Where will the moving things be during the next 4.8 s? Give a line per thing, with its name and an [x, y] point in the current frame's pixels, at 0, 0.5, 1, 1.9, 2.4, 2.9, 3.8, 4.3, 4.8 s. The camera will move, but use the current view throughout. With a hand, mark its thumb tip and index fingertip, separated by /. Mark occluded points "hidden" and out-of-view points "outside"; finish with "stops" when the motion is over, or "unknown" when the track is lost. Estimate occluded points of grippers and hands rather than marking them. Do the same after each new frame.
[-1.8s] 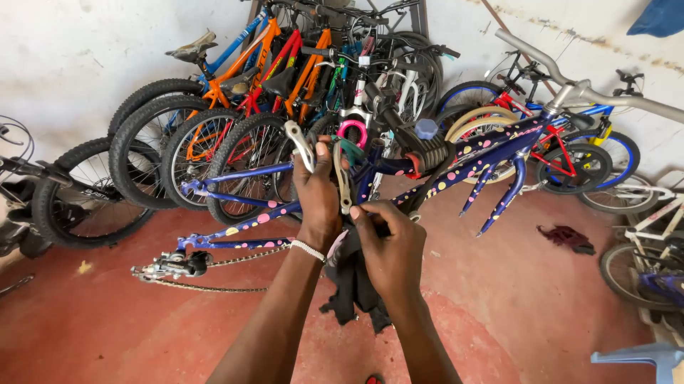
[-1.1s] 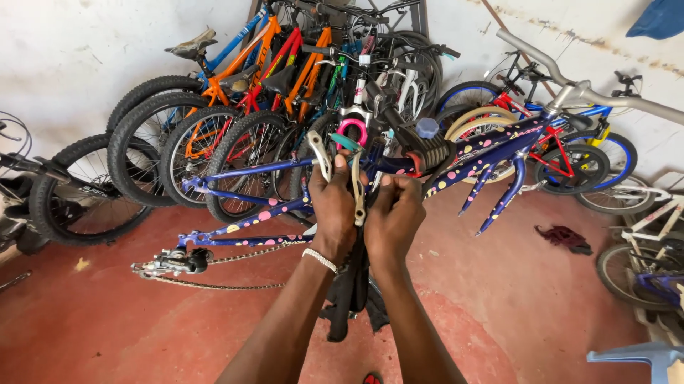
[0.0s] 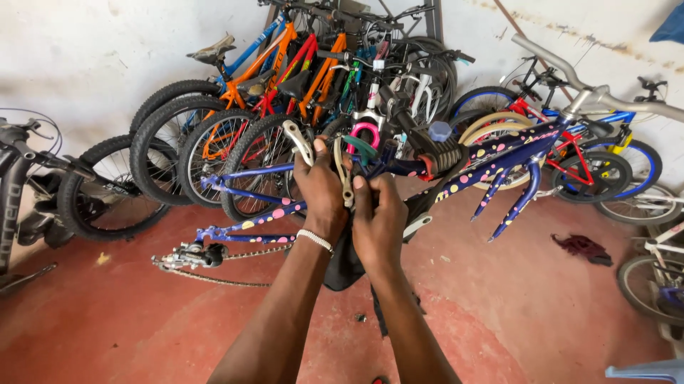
black cloth rag: [345, 261] [348, 282] [353, 264] [355, 261] [352, 248] [353, 255] [382, 247] [346, 270] [377, 265]
silver V-brake arm: [300, 144] [310, 156] [317, 148] [309, 139] [310, 147] [334, 127] [329, 139] [347, 137] [351, 148]
silver V-brake arm: [343, 175] [352, 178] [362, 182] [354, 180] [349, 178] [362, 182] [362, 187] [365, 194] [398, 201]
left hand: [315, 141]/[325, 137] [323, 155]/[330, 153] [328, 147]/[338, 150] [323, 139]/[333, 138] [323, 147]/[334, 145] [346, 133]/[355, 133] [344, 143]/[351, 146] [361, 144]/[370, 148] [368, 151]/[369, 160]
right hand: [365, 177]/[365, 197] [371, 193]/[377, 204] [382, 205]/[378, 214] [367, 205]/[369, 200] [362, 209]/[385, 192] [372, 216]/[369, 203] [402, 188]/[401, 210] [381, 200]/[367, 203] [399, 201]/[394, 214]

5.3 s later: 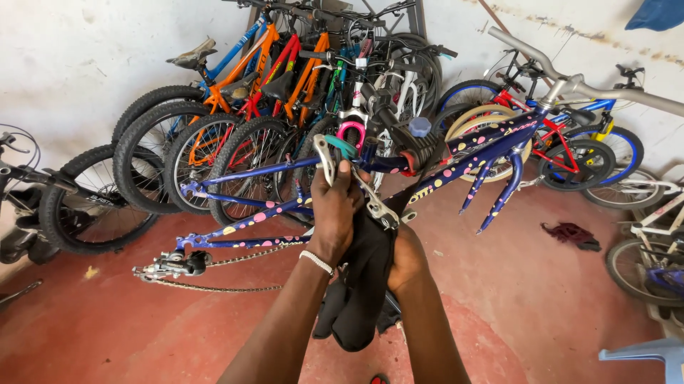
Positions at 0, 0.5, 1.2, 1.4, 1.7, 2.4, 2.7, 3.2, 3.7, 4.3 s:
black cloth rag: [363, 275] [373, 267] [364, 265] [361, 250] [363, 262] [365, 255] [369, 264] [392, 199] [392, 189] [384, 192]
silver V-brake arm: [325, 160] [315, 156] [306, 162] [306, 162] [308, 160] [351, 159] [342, 168] [300, 156] [287, 125] [319, 122]
silver V-brake arm: [374, 202] [376, 184] [372, 178] [370, 179] [364, 187] [378, 178] [372, 176] [363, 173] [353, 131] [371, 156]
left hand: [342, 161]/[347, 169] [334, 154]/[334, 158] [325, 159]/[324, 161] [325, 158]/[326, 160] [324, 157]/[335, 150] [370, 166]/[379, 166] [359, 173]/[368, 171] [318, 150]/[325, 147] [296, 117]/[303, 113] [332, 122]/[342, 118]
right hand: [384, 216]/[374, 217] [388, 218]/[377, 219] [375, 201]/[376, 197] [392, 193]/[384, 190] [385, 200]/[390, 211] [372, 187]/[384, 191] [385, 181]/[398, 186] [465, 91]/[475, 100] [444, 94]/[447, 98] [392, 120]/[375, 143]

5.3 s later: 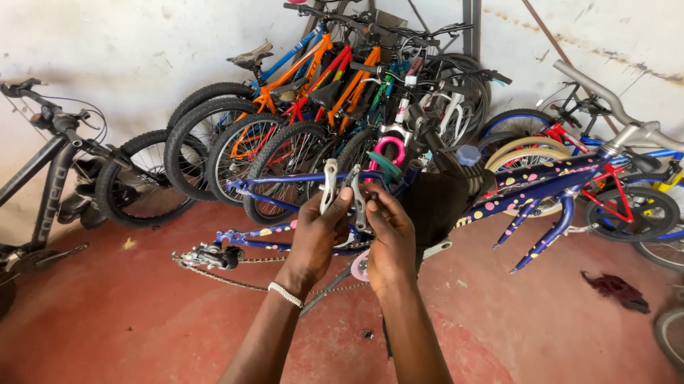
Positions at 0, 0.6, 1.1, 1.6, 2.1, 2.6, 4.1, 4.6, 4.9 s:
silver V-brake arm: [328, 186] [314, 192] [325, 190] [340, 205] [294, 170] [294, 157] [301, 156] stops
silver V-brake arm: [358, 199] [349, 191] [379, 210] [385, 215] [366, 161] [340, 145] [334, 152] [326, 150] [326, 151]
left hand: [347, 191]/[348, 209] [337, 195]/[333, 217] [339, 195]/[347, 188] [330, 188]/[356, 182] [324, 170]/[322, 174] [317, 157]/[314, 167] [326, 163]/[322, 166] [323, 165]/[318, 175] [323, 169]/[320, 179]
right hand: [370, 202]/[371, 182] [352, 204]/[362, 190] [388, 197]/[376, 196] [396, 191]/[374, 196] [363, 152]/[369, 158] [333, 136]/[343, 144] [335, 138]/[356, 157] [321, 144]/[334, 157] [320, 145]/[334, 160]

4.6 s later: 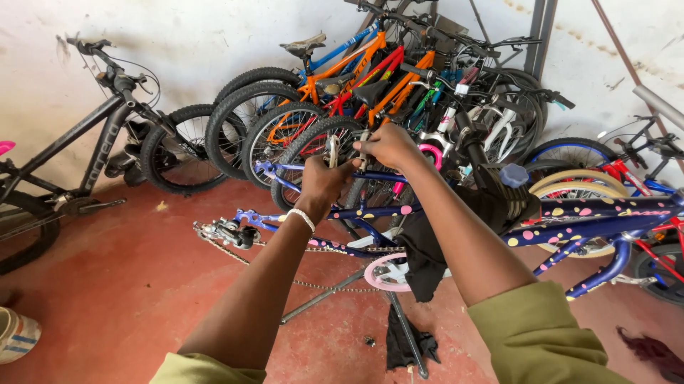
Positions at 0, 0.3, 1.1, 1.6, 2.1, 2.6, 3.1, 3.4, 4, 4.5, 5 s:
silver V-brake arm: [332, 151] [336, 154] [342, 153] [342, 155] [341, 156] [335, 153] [333, 152] [326, 146] [334, 171] [354, 170] [390, 186]
left hand: [357, 164]/[350, 174] [357, 168]/[351, 178] [357, 169]/[356, 182] [363, 173]/[355, 173] [362, 170]/[353, 174] [360, 165]/[357, 174] [359, 156]/[352, 172] [341, 139]/[350, 158] [318, 139]/[350, 145] [343, 142]/[373, 158] [365, 172]/[367, 174]
right hand: [359, 142]/[369, 158] [357, 143]/[370, 161] [363, 143]/[369, 153] [361, 136]/[361, 158] [357, 136]/[368, 164] [359, 143]/[370, 167] [363, 147]/[374, 150] [374, 139]/[377, 139] [359, 161]/[360, 164] [380, 179]/[378, 179] [429, 184]/[419, 197]

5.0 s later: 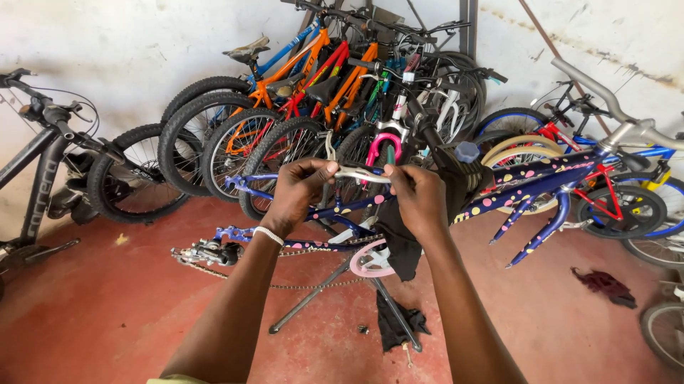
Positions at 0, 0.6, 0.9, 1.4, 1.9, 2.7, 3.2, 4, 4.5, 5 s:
silver V-brake arm: [360, 175] [360, 187] [358, 186] [358, 185] [362, 196] [362, 211] [367, 217] [381, 238] [356, 222] [354, 226]
left hand: [335, 165]/[337, 167] [337, 175]/[343, 179] [342, 172]/[346, 177] [335, 168]/[342, 175] [340, 180]/[346, 190] [322, 189]/[334, 189] [336, 191]/[335, 204] [348, 218]/[357, 207] [342, 207]/[353, 207] [351, 201]/[350, 216]
right hand: [395, 167]/[388, 181] [383, 188]/[386, 198] [375, 191]/[382, 201] [376, 189]/[382, 194] [382, 196]/[384, 204] [371, 221]/[380, 221] [389, 208]/[388, 214] [397, 247]/[391, 260] [355, 242]/[349, 247] [359, 246]/[354, 251]

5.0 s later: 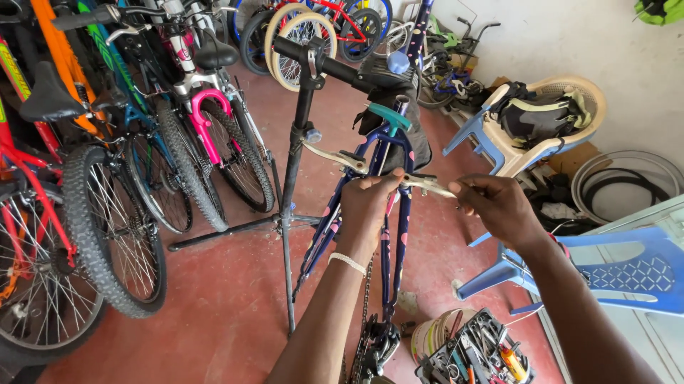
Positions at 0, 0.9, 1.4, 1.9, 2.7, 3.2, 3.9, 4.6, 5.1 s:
silver V-brake arm: [427, 186] [424, 178] [418, 170] [407, 173] [403, 178] [409, 177] [400, 173] stops
left hand: [404, 170]/[398, 184] [399, 166]/[393, 175] [392, 168]/[386, 180] [388, 180]/[386, 180] [385, 180]/[387, 179] [380, 176]/[380, 184] [387, 183]/[386, 179] [380, 180]/[379, 179] [348, 174]/[360, 174]
right hand: [459, 192]/[455, 201] [454, 180]/[453, 194] [439, 161]/[434, 160] [409, 179]/[405, 167] [401, 182]/[402, 171] [400, 183]/[394, 168] [398, 181]/[401, 169] [396, 182]/[398, 170] [396, 188]/[397, 167]

